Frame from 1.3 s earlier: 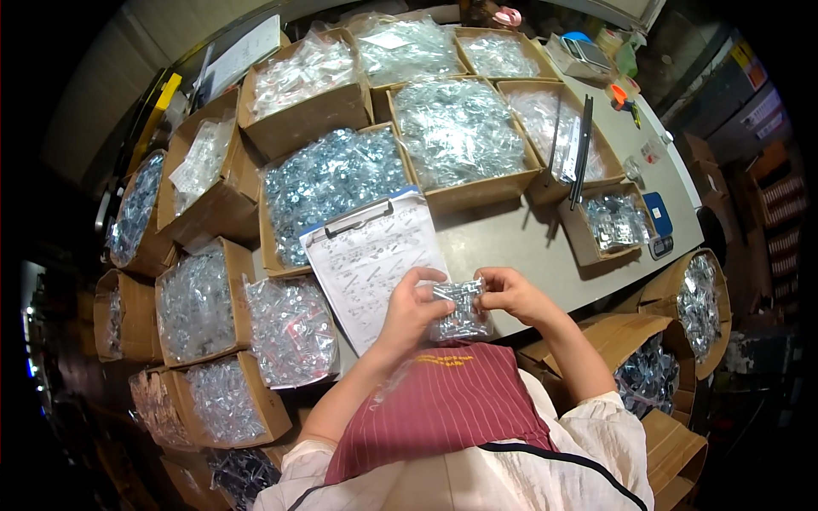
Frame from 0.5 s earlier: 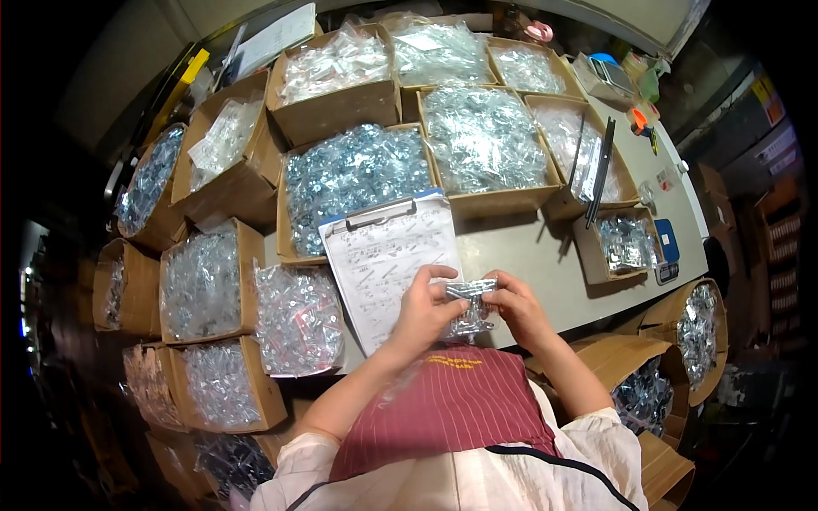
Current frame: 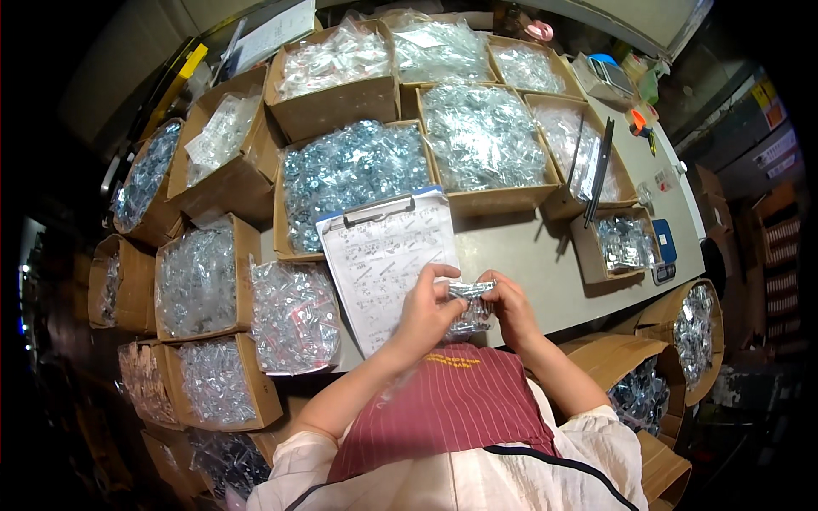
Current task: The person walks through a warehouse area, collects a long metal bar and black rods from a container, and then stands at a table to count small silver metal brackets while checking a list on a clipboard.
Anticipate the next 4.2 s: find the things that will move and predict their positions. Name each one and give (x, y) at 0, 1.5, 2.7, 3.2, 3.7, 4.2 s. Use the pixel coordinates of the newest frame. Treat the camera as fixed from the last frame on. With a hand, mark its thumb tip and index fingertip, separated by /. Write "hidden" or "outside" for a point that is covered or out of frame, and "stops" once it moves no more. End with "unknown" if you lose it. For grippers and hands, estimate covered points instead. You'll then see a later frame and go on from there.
left hand: (463, 306)/(456, 277) (448, 301)/(455, 284) (455, 293)/(449, 274) stops
right hand: (489, 293)/(482, 294) (476, 306)/(466, 306) (477, 296)/(471, 292) (471, 298)/(464, 296) (475, 293)/(469, 292) (477, 290)/(473, 291)

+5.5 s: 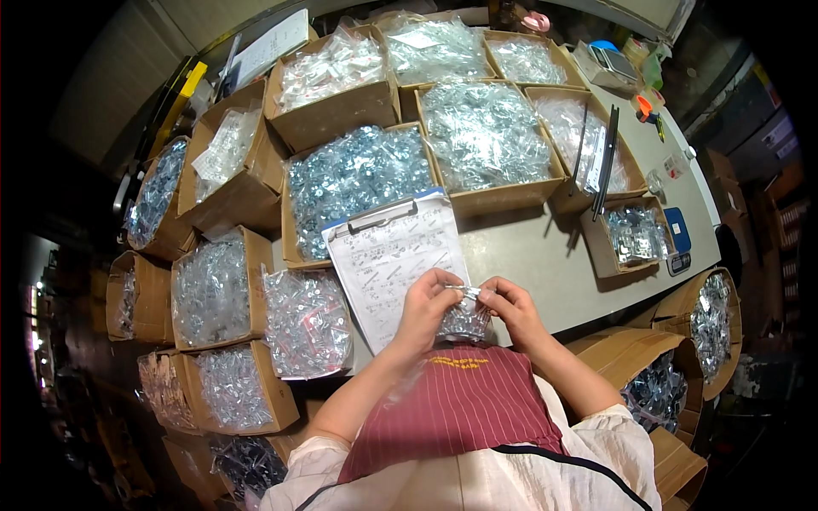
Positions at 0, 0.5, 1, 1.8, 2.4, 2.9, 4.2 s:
small clear plastic bag of silver metal parts: (465, 314) (474, 302) (487, 291) (491, 289) (483, 283) (483, 295) (473, 283)
left hand: (459, 294)/(459, 285) (455, 284)/(463, 278) (470, 299)/(473, 292) (483, 301)/(479, 293) (474, 294)/(474, 279) (469, 294)/(474, 281) (470, 294)/(471, 274)
right hand: (483, 297)/(478, 299) (497, 280)/(489, 286) (511, 266)/(501, 275) (504, 284)/(501, 264) (493, 302)/(498, 260) (505, 287)/(497, 271) (496, 289)/(488, 284)

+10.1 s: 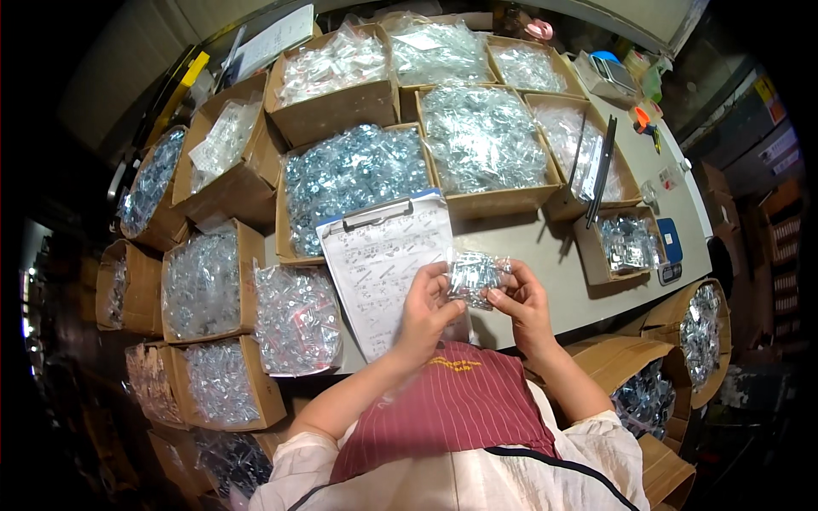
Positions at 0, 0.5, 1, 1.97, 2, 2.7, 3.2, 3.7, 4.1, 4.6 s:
right hand: (492, 292)/(494, 266) (491, 292)/(493, 267) (488, 293)/(490, 268) (478, 312)/(486, 268) (478, 312)/(486, 268) (477, 311)/(485, 268) (481, 302)/(486, 269) stops

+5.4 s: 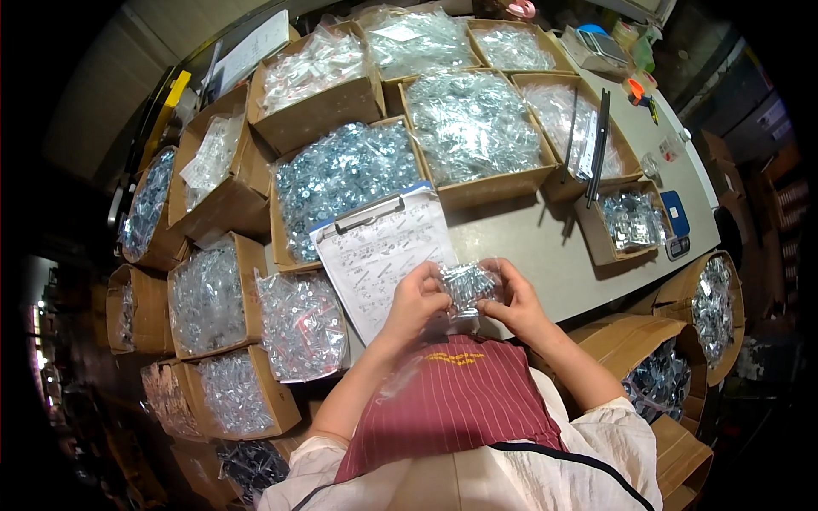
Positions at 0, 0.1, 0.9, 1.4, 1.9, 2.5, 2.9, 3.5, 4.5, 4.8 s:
left hand: (447, 299)/(449, 281) (447, 299)/(449, 281) (455, 299)/(449, 279) (457, 298)/(450, 276) (455, 300)/(451, 279) (464, 304)/(461, 281) stops
right hand: (481, 306)/(478, 270) (480, 306)/(478, 270) (480, 306)/(478, 271) (476, 310)/(474, 274) (474, 308)/(470, 277) (482, 302)/(478, 275) (479, 300)/(476, 277) (493, 302)/(477, 271) (488, 308)/(476, 277) (479, 299)/(476, 290)

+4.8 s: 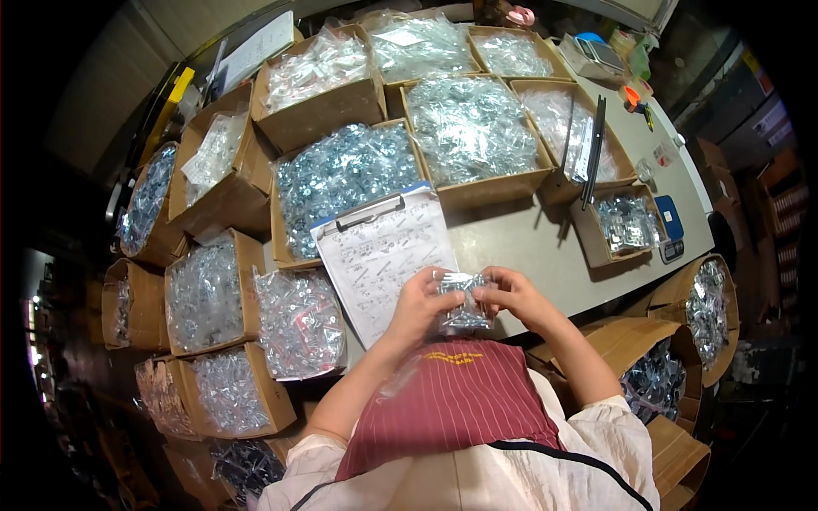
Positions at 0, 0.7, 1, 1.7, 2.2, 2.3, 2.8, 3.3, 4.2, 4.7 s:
small clear plastic bag of silver metal parts: (463, 299) (465, 294) (466, 295) (466, 292) (464, 292) (464, 293) (470, 294) (474, 285) (471, 286) (468, 288)
left hand: (462, 297)/(458, 278) (455, 285)/(457, 271) (456, 285)/(458, 273) (454, 281)/(455, 269) (454, 283)/(453, 270) (455, 283)/(452, 269) (458, 285)/(458, 268) (463, 304)/(460, 269) stops
right hand: (477, 297)/(473, 288) (485, 288)/(487, 287) (487, 296)/(487, 288) (486, 294)/(483, 278) (485, 290)/(484, 276) (484, 291)/(483, 277) (479, 298)/(477, 282) (488, 287)/(485, 272) (490, 291)/(481, 272) (487, 299)/(479, 279)

